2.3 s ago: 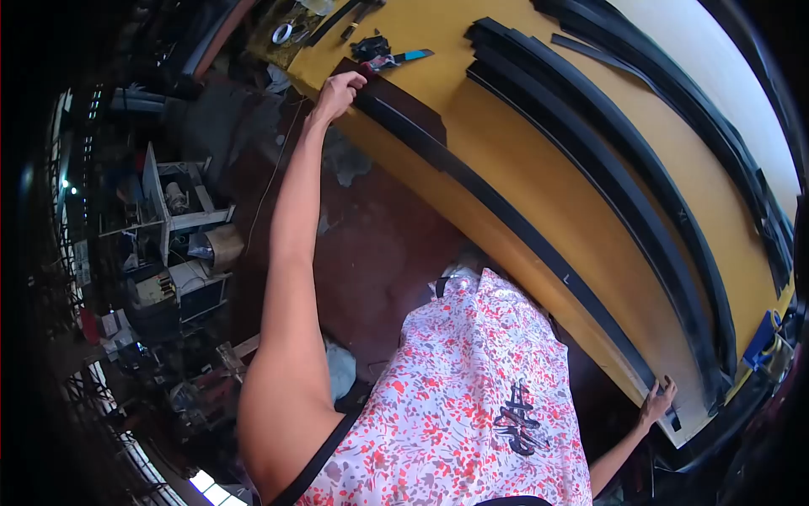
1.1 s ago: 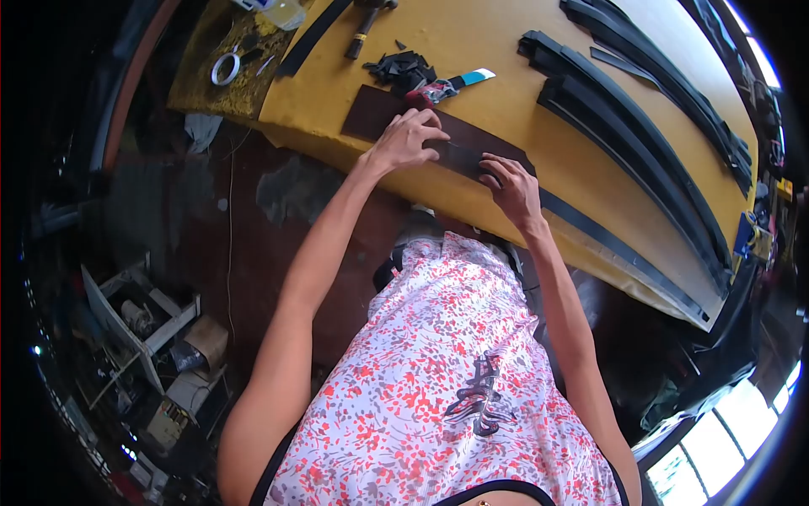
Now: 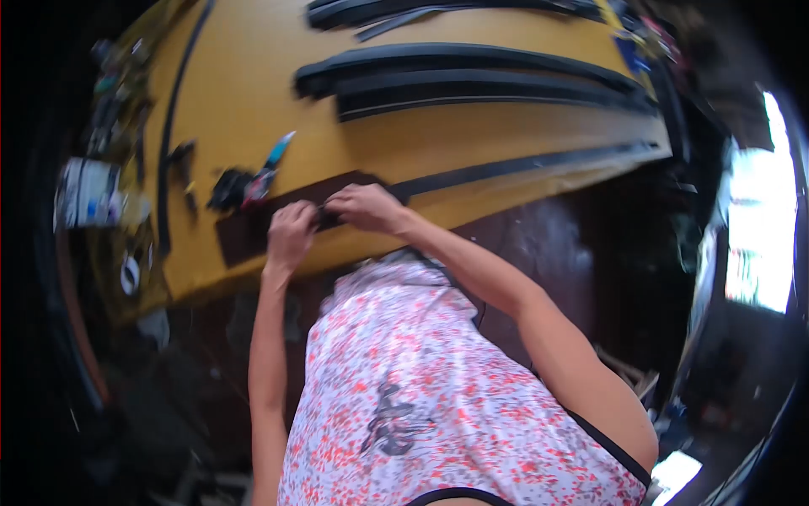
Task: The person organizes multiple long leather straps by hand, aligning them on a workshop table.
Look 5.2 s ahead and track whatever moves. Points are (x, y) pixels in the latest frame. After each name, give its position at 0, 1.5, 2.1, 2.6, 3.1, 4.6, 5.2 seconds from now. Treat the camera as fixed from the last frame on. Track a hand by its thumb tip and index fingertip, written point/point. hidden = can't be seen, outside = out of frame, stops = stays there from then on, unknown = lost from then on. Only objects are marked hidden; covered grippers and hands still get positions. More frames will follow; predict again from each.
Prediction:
black leather strap marked L: (487, 171) (541, 163) (542, 167) (491, 232) (559, 163) (580, 137) (608, 131)
stack of black leather straps: (487, 173) (542, 164) (543, 168) (496, 233) (563, 165) (584, 142) (610, 139)
left hand: (313, 227)/(313, 214) (306, 231)/(305, 224) (326, 234)/(326, 222) (350, 217)/(347, 215) (362, 211)/(356, 206) (443, 154)/(428, 137) (639, 146)/(641, 140)
right hand: (344, 217)/(331, 209) (596, 161)/(595, 149) (603, 158)/(602, 147) (611, 151)/(621, 134) (632, 143)/(637, 143) (642, 149)/(645, 152) (651, 151)/(651, 143)

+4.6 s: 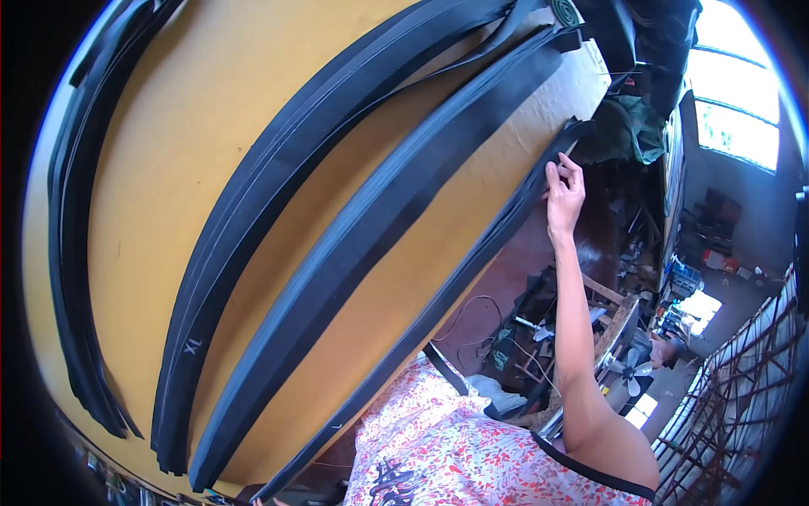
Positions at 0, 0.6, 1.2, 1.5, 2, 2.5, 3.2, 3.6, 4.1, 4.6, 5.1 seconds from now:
black leather strap marked L: (360, 398) (415, 345) (499, 226) (497, 224) (495, 225) (497, 225) (363, 421) (335, 409) (275, 355) (307, 432) (315, 500)
stack of black leather straps: (377, 377) (438, 310) (499, 216) (498, 216) (495, 216) (496, 216) (368, 417) (337, 407) (277, 353) (309, 432) (317, 500)
left hand: (272, 494)/(256, 496) (525, 276)/(531, 262) (538, 195)/(546, 179) (536, 200)/(545, 181) (537, 201)/(544, 185) (541, 199)/(540, 183) (545, 199)/(540, 191) (482, 271)/(478, 270) (337, 435)/(333, 433) (268, 505)/(258, 503) (262, 502)/(250, 501)
right hand: (549, 165)/(558, 155) (574, 162)/(571, 148) (564, 166)/(556, 155) (564, 167)/(556, 157) (565, 169)/(558, 163) (564, 169)/(552, 159) (550, 171)/(549, 166) (554, 169)/(552, 164) (549, 173)/(538, 157) (540, 146)/(539, 134) outside

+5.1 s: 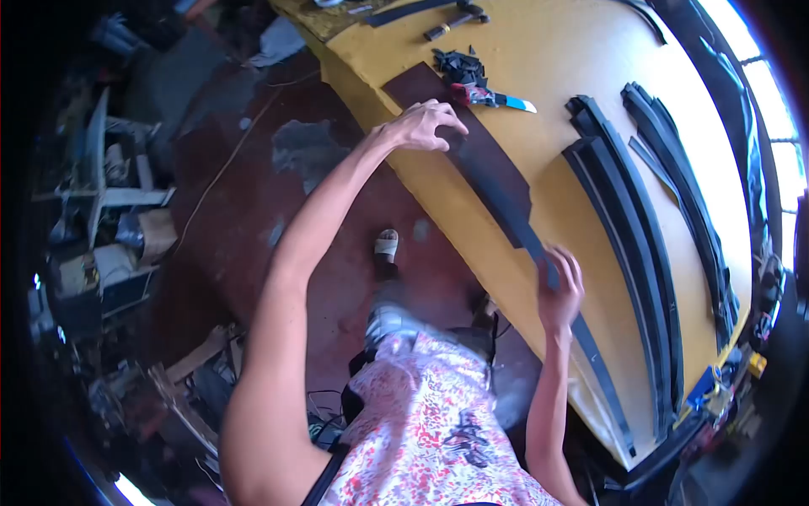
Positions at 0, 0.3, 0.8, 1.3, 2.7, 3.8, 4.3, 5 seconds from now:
black leather strap marked L: (575, 323) (522, 255) (492, 267) (489, 261) (538, 263) (567, 252) (570, 239) (570, 239)
stack of black leather straps: (575, 325) (522, 257) (492, 269) (488, 262) (537, 265) (567, 254) (569, 240) (570, 240)
knife with blue blade and red handle: (492, 99) (492, 99) (492, 99) (492, 99) (492, 99) (504, 97) (453, 146) (467, 152)
left hand: (442, 149)/(460, 135) (444, 145)/(460, 134) (448, 141)/(463, 129) (455, 154)/(467, 145) (459, 157)/(466, 150) (488, 107)/(501, 89) (428, 160)/(443, 141) (441, 173)/(459, 152)
right hand: (545, 262)/(547, 250) (478, 188)/(483, 174) (487, 183)/(490, 172) (487, 182)/(491, 173) (472, 177)/(478, 171) (469, 168)/(477, 161) stops

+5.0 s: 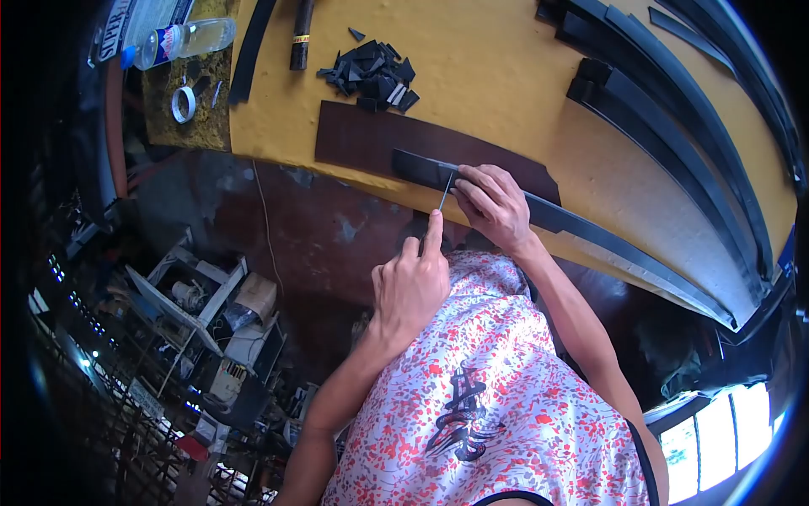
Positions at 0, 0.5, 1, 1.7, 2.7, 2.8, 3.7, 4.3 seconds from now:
knife with blue blade and red handle: (442, 202) (446, 198) (450, 193) (452, 182) (444, 201) stops
left hand: (431, 255)/(435, 213) (434, 251)/(438, 208) (442, 245)/(438, 203) (448, 237)/(443, 193) (434, 250)/(435, 210) (437, 246)/(436, 207) (438, 240)/(439, 198) (436, 250)/(435, 209)

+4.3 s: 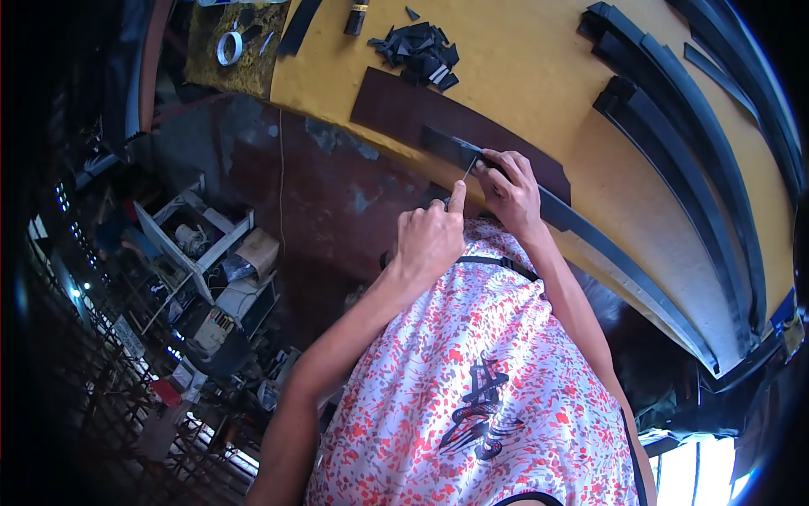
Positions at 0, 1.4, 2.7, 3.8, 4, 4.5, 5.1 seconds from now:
black leather strap marked L: (607, 252) (612, 250) hidden (642, 271) (641, 239) (671, 283) (668, 250)
stack of black leather straps: (607, 254) (609, 255) (616, 287) (655, 318) (655, 307) stops
knife with blue blade and red handle: (466, 175) (464, 175) (404, 96) (436, 29) stops
left hand: (449, 221)/(455, 184) (442, 219)/(452, 184) (366, 108)/(392, 101) (501, 207)/(514, 192) (473, 160)/(485, 150) (493, 134)/(498, 126) (514, 177)/(521, 161)
right hand: (482, 174)/(486, 171) (481, 172)/(481, 167) (485, 182)/(482, 171) (566, 246)/(586, 221) (677, 308)/(679, 308) (729, 394)/(735, 386) (689, 320)/(695, 312)

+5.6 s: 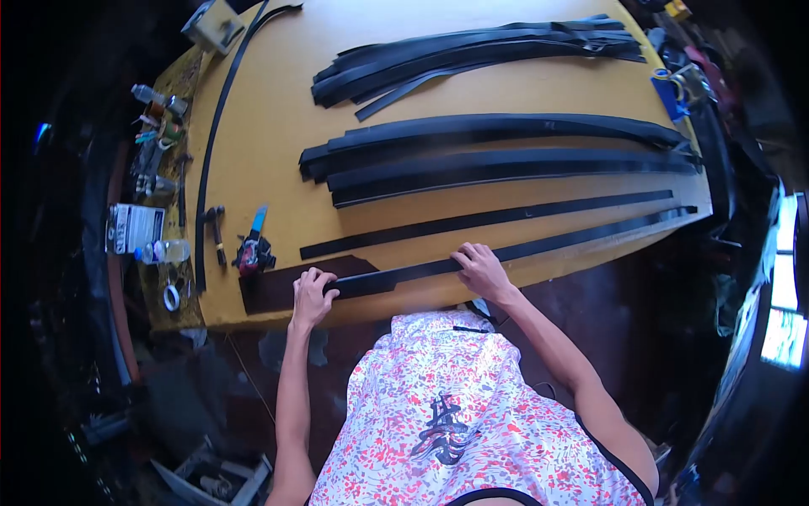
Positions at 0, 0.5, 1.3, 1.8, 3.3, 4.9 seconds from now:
stack of black leather straps: (518, 250) (529, 251) (563, 232) (579, 201) (570, 194) (497, 182)
left hand: (335, 294)/(332, 280) (332, 296)/(330, 285) (313, 291)/(311, 279) (352, 221)/(350, 217) (365, 206)/(357, 190) (361, 201)/(344, 195)
right hand: (460, 274)/(455, 255) (455, 279)/(455, 257) (663, 214)/(663, 214) (717, 179)/(715, 173) (705, 180)/(705, 171) (665, 166)/(654, 173)

